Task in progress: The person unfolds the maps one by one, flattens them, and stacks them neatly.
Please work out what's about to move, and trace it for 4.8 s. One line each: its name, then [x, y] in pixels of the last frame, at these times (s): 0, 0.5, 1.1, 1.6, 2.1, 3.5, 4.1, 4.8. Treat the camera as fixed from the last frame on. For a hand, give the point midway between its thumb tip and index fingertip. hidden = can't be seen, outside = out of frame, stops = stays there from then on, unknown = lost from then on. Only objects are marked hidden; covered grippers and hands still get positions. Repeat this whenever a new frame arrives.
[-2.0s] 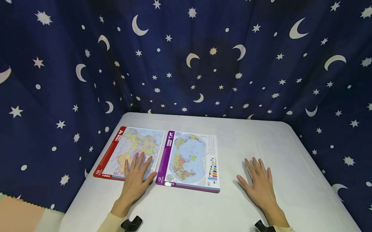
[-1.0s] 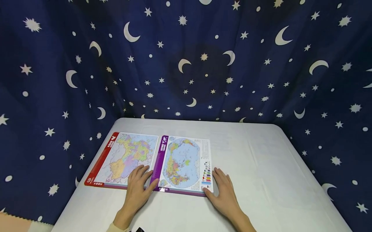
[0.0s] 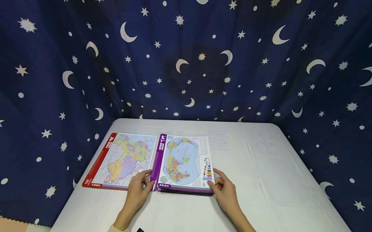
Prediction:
purple-edged folding world map: [185, 162] [191, 160] [196, 159] [202, 159] [209, 160] [222, 162] [229, 164] [231, 167]
right hand: [217, 177] [225, 175] [238, 174] [249, 175] [264, 176] [301, 186] [318, 190] [334, 194]

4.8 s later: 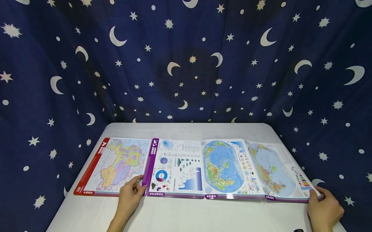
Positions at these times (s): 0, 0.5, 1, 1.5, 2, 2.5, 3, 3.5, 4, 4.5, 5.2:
left hand: [150, 182] [149, 182] [142, 180] [136, 180] [124, 179] [108, 177] [89, 176] [86, 179] [87, 180] [88, 182] [89, 183]
right hand: [325, 190] [325, 191] [291, 179] [242, 178] [211, 182] [180, 182] [153, 185] [143, 187] [144, 185] [144, 186] [143, 190]

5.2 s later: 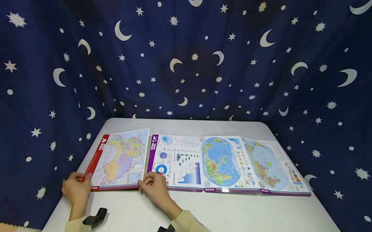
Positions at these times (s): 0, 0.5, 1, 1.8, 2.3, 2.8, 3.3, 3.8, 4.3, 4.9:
red-edged folding China map: [117, 159] [120, 156] [125, 153] [136, 150] [145, 153] [154, 153] [163, 154] [169, 155] [174, 157] [180, 158]
left hand: [89, 177] [92, 177] [92, 177] [91, 176] [90, 176] [91, 177] [91, 177] [91, 177] [91, 176] [96, 173]
right hand: [145, 184] [149, 180] [155, 175] [175, 170] [191, 166] [210, 166] [230, 166] [247, 169] [259, 173] [267, 176]

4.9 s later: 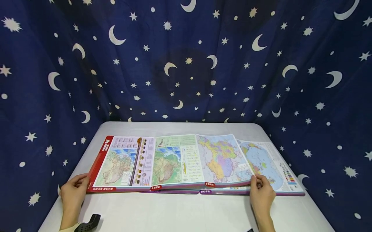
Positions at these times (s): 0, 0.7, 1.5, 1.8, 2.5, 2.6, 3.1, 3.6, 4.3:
red-edged folding China map: [176, 160] [186, 161] [205, 162] [212, 163] [215, 164] [216, 163] [215, 163] [217, 163] [219, 163]
left hand: [91, 177] [104, 176] [127, 175] [132, 176] [139, 176] [139, 176] [139, 177] [142, 177] [144, 178]
right hand: [262, 176] [274, 177] [298, 179] [305, 182] [309, 185] [308, 186] [307, 187] [309, 187] [312, 187]

